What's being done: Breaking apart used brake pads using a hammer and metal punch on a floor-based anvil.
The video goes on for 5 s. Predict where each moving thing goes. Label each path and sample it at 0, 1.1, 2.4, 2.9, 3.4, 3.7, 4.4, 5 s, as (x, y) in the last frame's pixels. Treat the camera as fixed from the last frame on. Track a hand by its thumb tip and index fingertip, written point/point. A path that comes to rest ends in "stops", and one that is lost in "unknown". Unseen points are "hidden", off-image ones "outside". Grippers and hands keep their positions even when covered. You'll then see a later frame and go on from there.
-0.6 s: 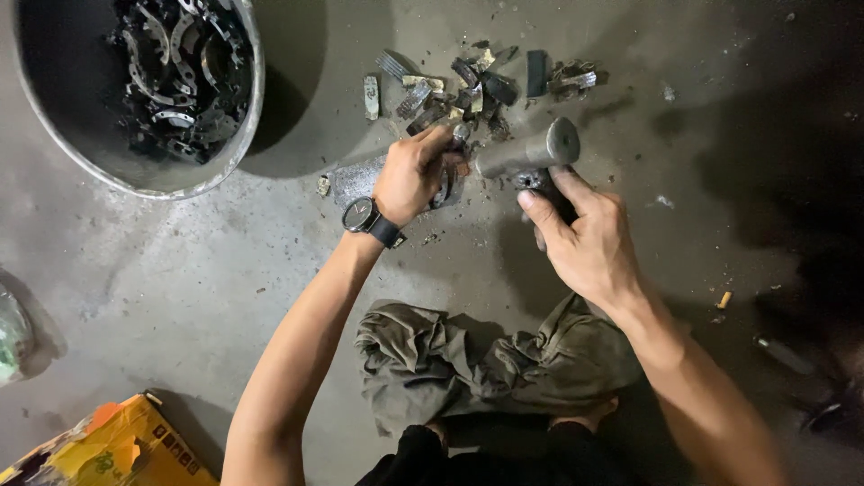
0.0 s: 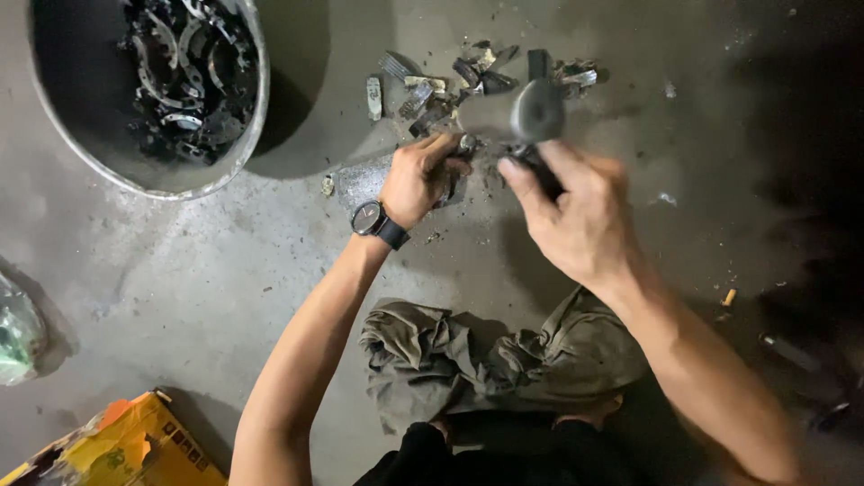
metal hammer: (537, 138) (507, 169) (544, 170) (631, 159) (635, 175) (635, 175) (504, 183) (396, 179)
metal punch rod: (466, 143) (448, 156) (477, 158) (488, 236) (469, 256) stops
curved brake shoe: (451, 181) (450, 186) (459, 188) (443, 183) (454, 193) (463, 240) (388, 196) (386, 194)
left hand: (459, 169)/(462, 147) (439, 176)/(450, 155) (456, 183)/(479, 152) (464, 240)/(463, 222) (458, 217)/(445, 204) (451, 260)/(459, 241) (401, 215)/(377, 197) (401, 206)/(379, 197)
right hand: (512, 161)/(516, 136) (496, 204)/(491, 178) (539, 184)/(538, 168) (615, 182)/(648, 137) (553, 202)/(566, 179) (501, 229)/(493, 200) (500, 202)/(501, 185) (387, 202)/(399, 192)

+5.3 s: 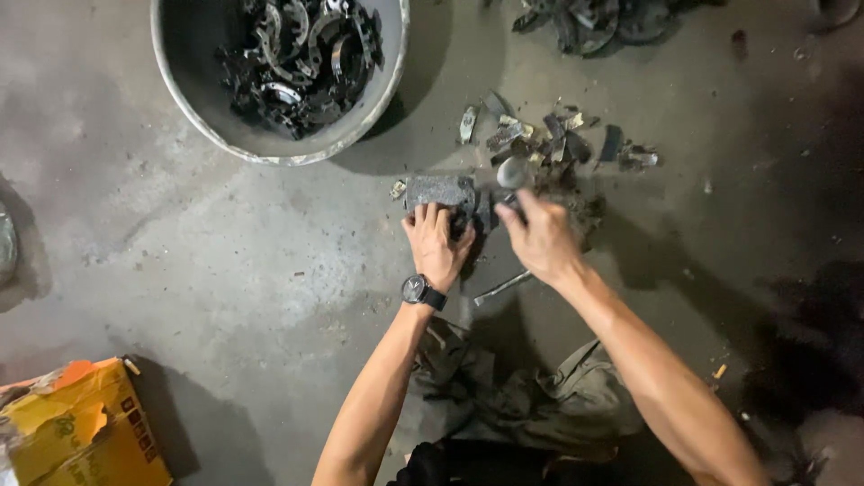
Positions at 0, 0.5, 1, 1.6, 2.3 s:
metal hammer: (514, 189) (539, 173) (531, 187) (631, 237) (704, 245)
curved brake shoe: (464, 208) (464, 200) (464, 201) (473, 220) (521, 286)
left hand: (472, 227)/(455, 210) (471, 225)/(454, 210) (470, 226)/(450, 210) (462, 243)/(469, 233) (496, 315)/(510, 300)
right hand: (498, 214)/(502, 191) (523, 197)/(525, 194) (515, 208)/(519, 182) (609, 242)/(618, 234) (681, 236)/(701, 218)

